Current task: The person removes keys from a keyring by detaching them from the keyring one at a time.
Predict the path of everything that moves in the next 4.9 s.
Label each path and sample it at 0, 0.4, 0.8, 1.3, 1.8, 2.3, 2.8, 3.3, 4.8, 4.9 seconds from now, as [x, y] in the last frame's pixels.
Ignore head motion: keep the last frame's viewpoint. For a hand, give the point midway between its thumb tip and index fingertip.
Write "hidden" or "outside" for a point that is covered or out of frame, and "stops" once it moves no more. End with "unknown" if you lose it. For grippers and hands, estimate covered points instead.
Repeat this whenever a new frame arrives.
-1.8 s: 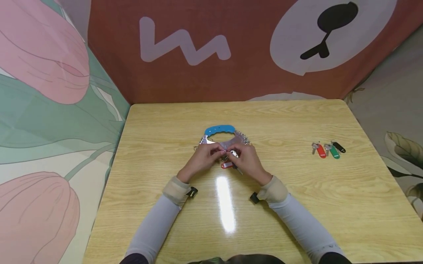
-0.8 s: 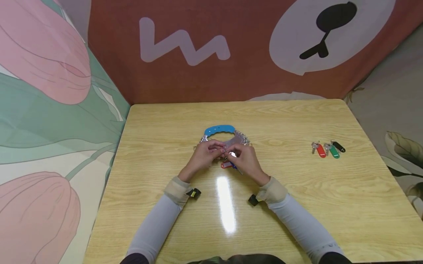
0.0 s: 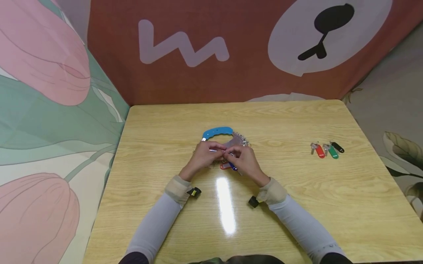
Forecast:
blue key tag: [232, 165] [232, 162] [233, 159] [233, 157] [231, 153] [233, 149] stops

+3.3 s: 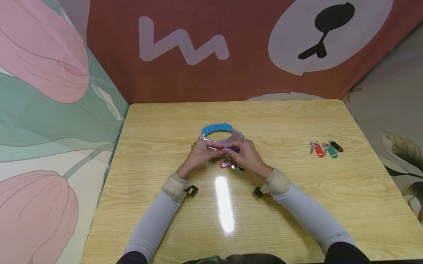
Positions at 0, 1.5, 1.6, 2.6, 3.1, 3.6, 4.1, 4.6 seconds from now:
blue key tag: [232, 150] [232, 147] [232, 147] [255, 143] [280, 147] [303, 150] hidden hidden
left hand: [226, 151] [224, 153] [224, 153] [222, 153] [220, 155] [228, 152] [230, 160] [228, 158]
right hand: [226, 150] [226, 149] [226, 149] [251, 144] [298, 141] [302, 142] [292, 142] [278, 146]

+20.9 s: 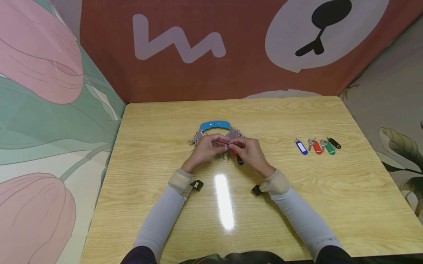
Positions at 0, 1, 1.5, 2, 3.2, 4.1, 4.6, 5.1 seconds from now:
silver key with red tag: [233, 153] [243, 153] [282, 146] [294, 148] [289, 147] stops
silver key with black tag: [240, 159] [240, 159] [240, 159] [240, 159] [240, 159] [243, 152] [246, 146] [245, 142]
left hand: [230, 145] [231, 146] [231, 147] [230, 147] [229, 147] [234, 149] [240, 147] [239, 145]
right hand: [230, 146] [242, 143] [281, 137] [292, 140] [253, 148] [243, 155] [243, 149] [241, 145]

